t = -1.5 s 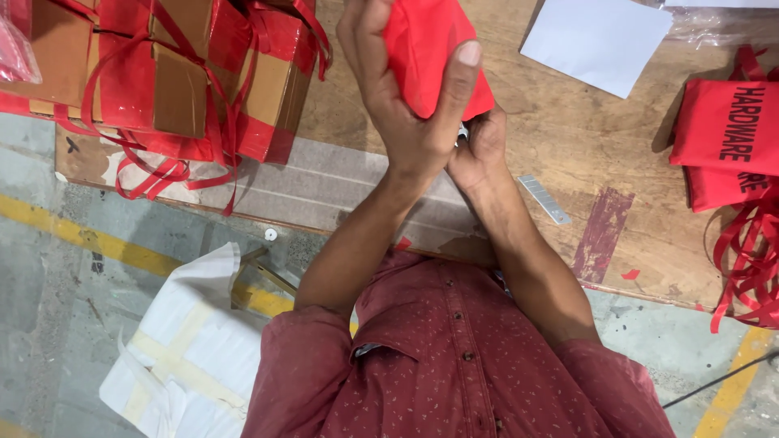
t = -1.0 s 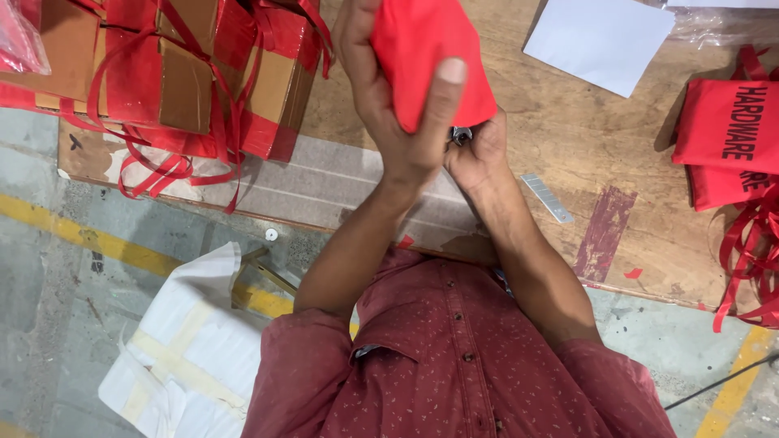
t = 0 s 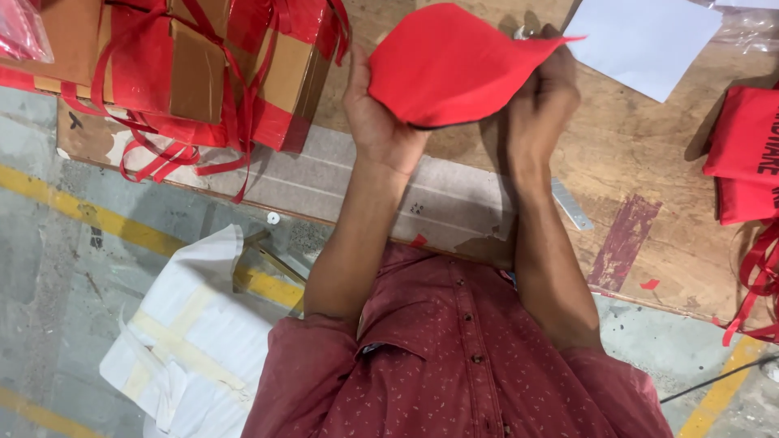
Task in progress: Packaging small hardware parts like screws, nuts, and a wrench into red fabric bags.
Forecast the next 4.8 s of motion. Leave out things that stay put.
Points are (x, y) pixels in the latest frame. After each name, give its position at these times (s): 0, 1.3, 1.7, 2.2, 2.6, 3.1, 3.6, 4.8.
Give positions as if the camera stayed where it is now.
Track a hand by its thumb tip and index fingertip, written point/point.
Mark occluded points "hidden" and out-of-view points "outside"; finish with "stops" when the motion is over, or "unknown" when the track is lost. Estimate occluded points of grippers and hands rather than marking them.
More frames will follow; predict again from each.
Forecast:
red HARDWARE zip pouch: (450, 67) (502, 112) (495, 99) (508, 153) (464, 142) (472, 157) (549, 201) (559, 181)
wrench with screws, nuts and washers: (523, 33) hidden hidden (518, 91) stops
left hand: (350, 47)/(401, 32) (467, 167)/(454, 134) (446, 143)/(458, 135) (474, 186)/(468, 136) (434, 149)/(445, 139) (448, 156)/(420, 111) (509, 216)/(511, 190) (532, 227)/(534, 205)
right hand: (532, 62)/(540, 27) (518, 121)/(530, 97) (503, 168)/(509, 144) (523, 160)/(527, 144) (523, 189)/(519, 168) (509, 204)/(511, 186) (548, 237)/(550, 207) (547, 229)/(551, 211)

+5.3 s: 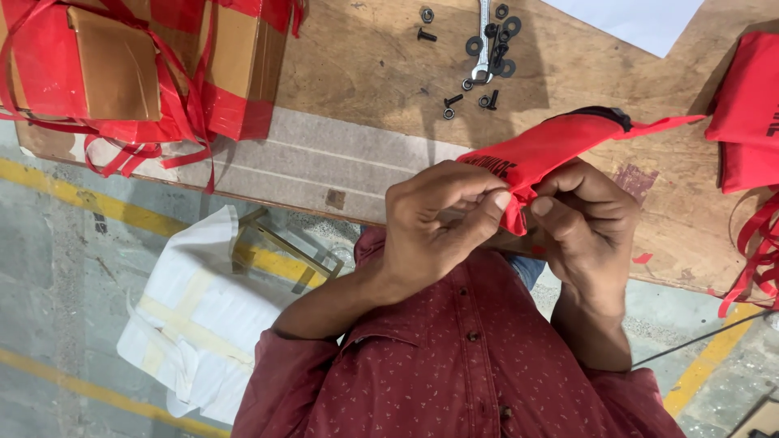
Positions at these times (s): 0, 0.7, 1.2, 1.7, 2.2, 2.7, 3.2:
red HARDWARE zip pouch: (544, 151) (555, 161) (562, 171) (730, 367) (596, 246) hidden hidden
left hand: (500, 201)/(501, 182) (493, 189)/(480, 181) (505, 228)/(500, 218) (592, 316)/(593, 306) (571, 303)/(573, 291) (552, 292)/(554, 281) (532, 267)/(534, 256)
right hand: (543, 202)/(540, 202) (548, 197)/(548, 214) (568, 221)/(580, 215) (740, 376)/(753, 374) (629, 248)/(644, 247) (566, 239)/(570, 235) (532, 247)/(542, 229)

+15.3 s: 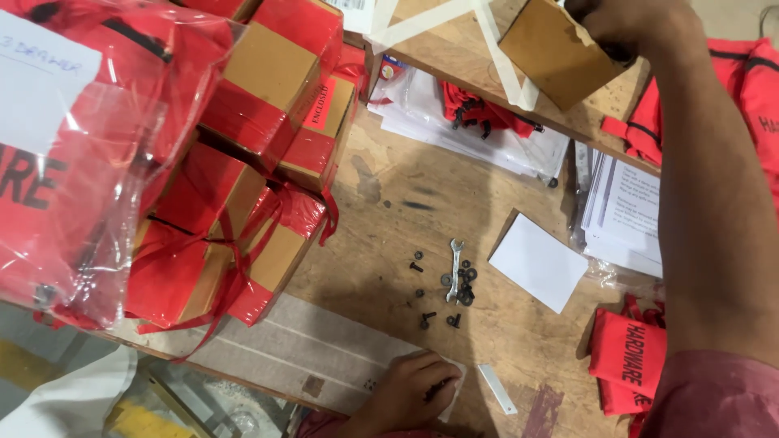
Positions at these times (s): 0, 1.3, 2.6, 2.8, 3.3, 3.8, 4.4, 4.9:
left hand: (452, 387)/(454, 378) (452, 383)/(451, 377) (421, 331)/(424, 312) (429, 299)/(420, 257) (453, 328)/(456, 255) (460, 316)/(457, 250) (438, 290)/(422, 238) (438, 293)/(424, 233)

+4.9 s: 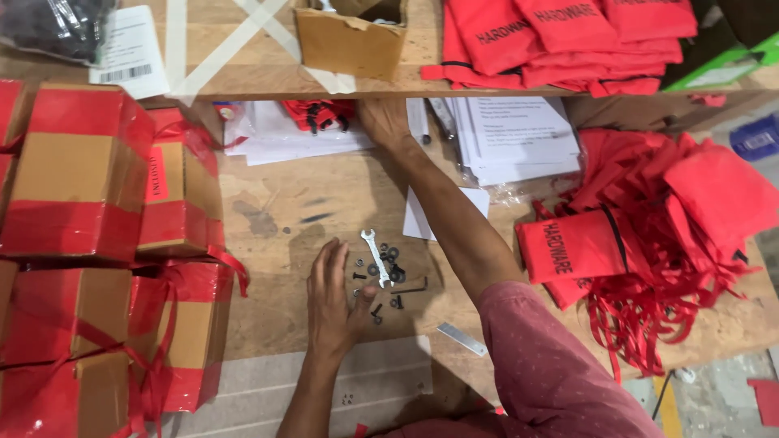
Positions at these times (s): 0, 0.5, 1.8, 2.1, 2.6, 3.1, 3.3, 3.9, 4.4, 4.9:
red HARDWARE zip pouch: hidden (354, 217) (393, 346) (400, 376) (320, 400) (312, 380) (319, 377) (335, 374) (317, 356) (336, 362)
black Allen key: (410, 288) (410, 288) (410, 288) (410, 288) (410, 288) (404, 280) (408, 298) (384, 347) hidden hidden
left hand: (374, 285)/(341, 243) (364, 316)/(350, 279) (380, 406)/(397, 385) (378, 421)/(390, 400) (294, 366)/(292, 348) (338, 353)/(333, 333) (349, 383)/(358, 351) (363, 378)/(363, 360) (364, 379)/(363, 369) (354, 383)/(358, 366)
right hand: (357, 93)/(357, 80) (386, 249)/(390, 232) (393, 403)/(394, 396) (422, 343)/(427, 346) (399, 370)/(392, 361) (419, 293)/(418, 292) (416, 311)/(413, 306) (412, 356)/(390, 341) (378, 370)/(370, 342) (402, 335)/(398, 327)

